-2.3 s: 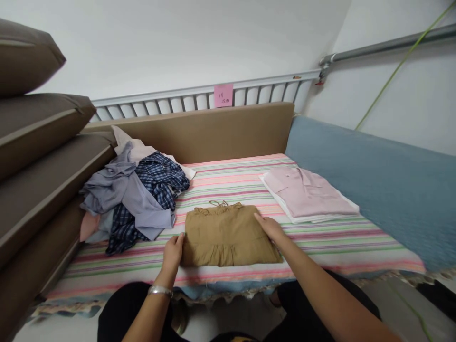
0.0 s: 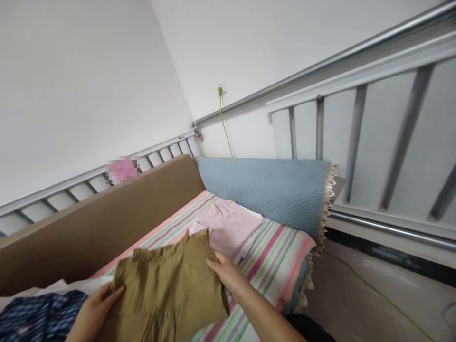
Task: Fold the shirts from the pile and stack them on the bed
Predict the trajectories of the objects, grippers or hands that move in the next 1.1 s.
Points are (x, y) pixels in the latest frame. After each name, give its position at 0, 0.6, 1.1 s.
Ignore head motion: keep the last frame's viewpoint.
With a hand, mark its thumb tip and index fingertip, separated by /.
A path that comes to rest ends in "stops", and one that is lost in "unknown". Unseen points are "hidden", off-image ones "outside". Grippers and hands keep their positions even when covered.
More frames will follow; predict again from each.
khaki folded garment: (170, 290) (227, 230) (227, 230)
left hand: (124, 288)/(122, 287) (203, 206)/(203, 207) (205, 208)/(203, 205)
right hand: (204, 261)/(200, 257) (242, 237)/(241, 231) (242, 239)/(242, 233)

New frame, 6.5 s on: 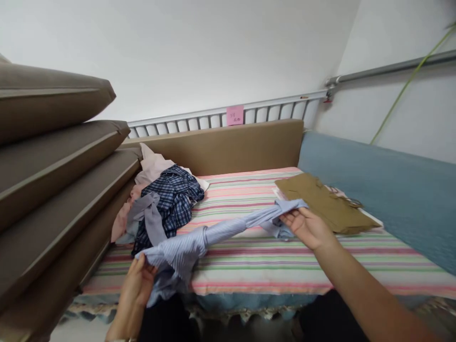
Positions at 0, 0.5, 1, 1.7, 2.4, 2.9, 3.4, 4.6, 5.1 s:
light blue striped shirt: (196, 245) (204, 202) (218, 245) (225, 251) (237, 250) (236, 268) (233, 267) (227, 263) (234, 252)
left hand: (149, 253)/(148, 253) (172, 202)/(172, 203) (211, 275)/(210, 280) (180, 239)/(179, 241) (229, 263)/(230, 271) (213, 267)/(212, 255) (214, 257)/(216, 259) (199, 261)/(196, 262) unknown
right hand: (292, 206)/(290, 203) (274, 216)/(270, 216) (227, 257)/(225, 247) (275, 238)/(273, 229) (233, 259)/(225, 247) (243, 248)/(236, 257) (254, 266)/(244, 253) (230, 240)/(219, 232) (195, 271)/(187, 257)

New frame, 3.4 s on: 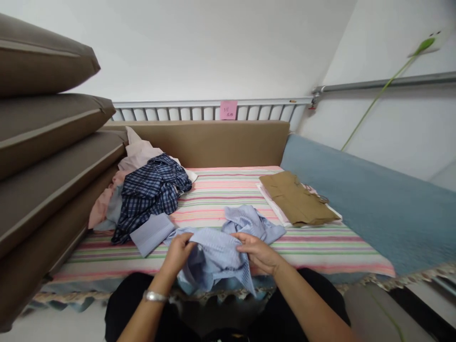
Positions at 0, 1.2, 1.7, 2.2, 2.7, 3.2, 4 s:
light blue striped shirt: (216, 252) (211, 248) (218, 237) (212, 244) (214, 251) (221, 253) (225, 254)
left hand: (199, 243)/(200, 244) (184, 247)/(181, 248) unknown
right hand: (236, 250)/(228, 239) (215, 228)/(205, 220) (180, 255)/(172, 242) (258, 237)/(254, 232) (204, 220)/(201, 215) (261, 237)/(264, 245) (260, 232)/(264, 240)

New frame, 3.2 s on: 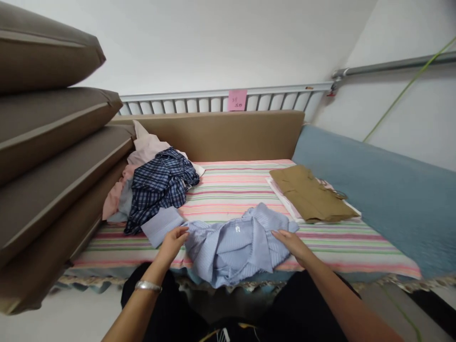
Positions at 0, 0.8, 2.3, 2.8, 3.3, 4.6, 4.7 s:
light blue striped shirt: (229, 247) (234, 248) (211, 182) (226, 130) (219, 196) (224, 220) (225, 219)
left hand: (191, 232)/(191, 229) (206, 233)/(205, 236) unknown
right hand: (271, 232)/(274, 241) (271, 227)/(275, 236) outside (309, 5)/(308, 35) (259, 212)/(259, 216) (257, 195)/(256, 188) (260, 192)/(260, 192)

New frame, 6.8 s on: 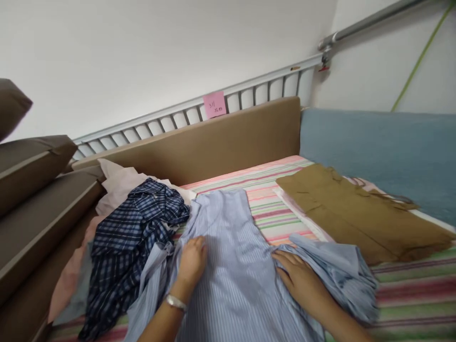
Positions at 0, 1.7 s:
light blue striped shirt: (228, 271) (259, 255)
left hand: (203, 245)/(204, 238) (253, 186)/(249, 187)
right hand: (280, 267)/(270, 254) (312, 246)/(305, 247)

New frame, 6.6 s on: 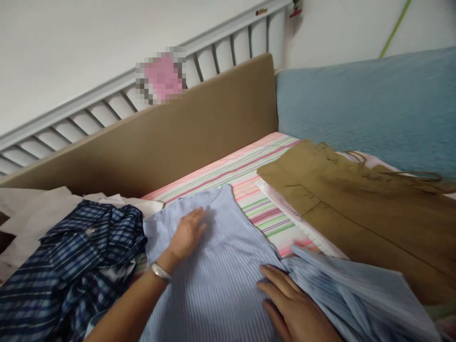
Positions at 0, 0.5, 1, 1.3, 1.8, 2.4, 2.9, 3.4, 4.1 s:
light blue striped shirt: (210, 271) (217, 274) outside outside outside outside outside outside outside
left hand: (202, 224)/(205, 211) (211, 213)/(209, 200) outside/(212, 323) outside outside outside outside outside outside
right hand: (268, 301)/(255, 290) (268, 301)/(254, 290) outside/(246, 320) outside outside outside outside outside outside

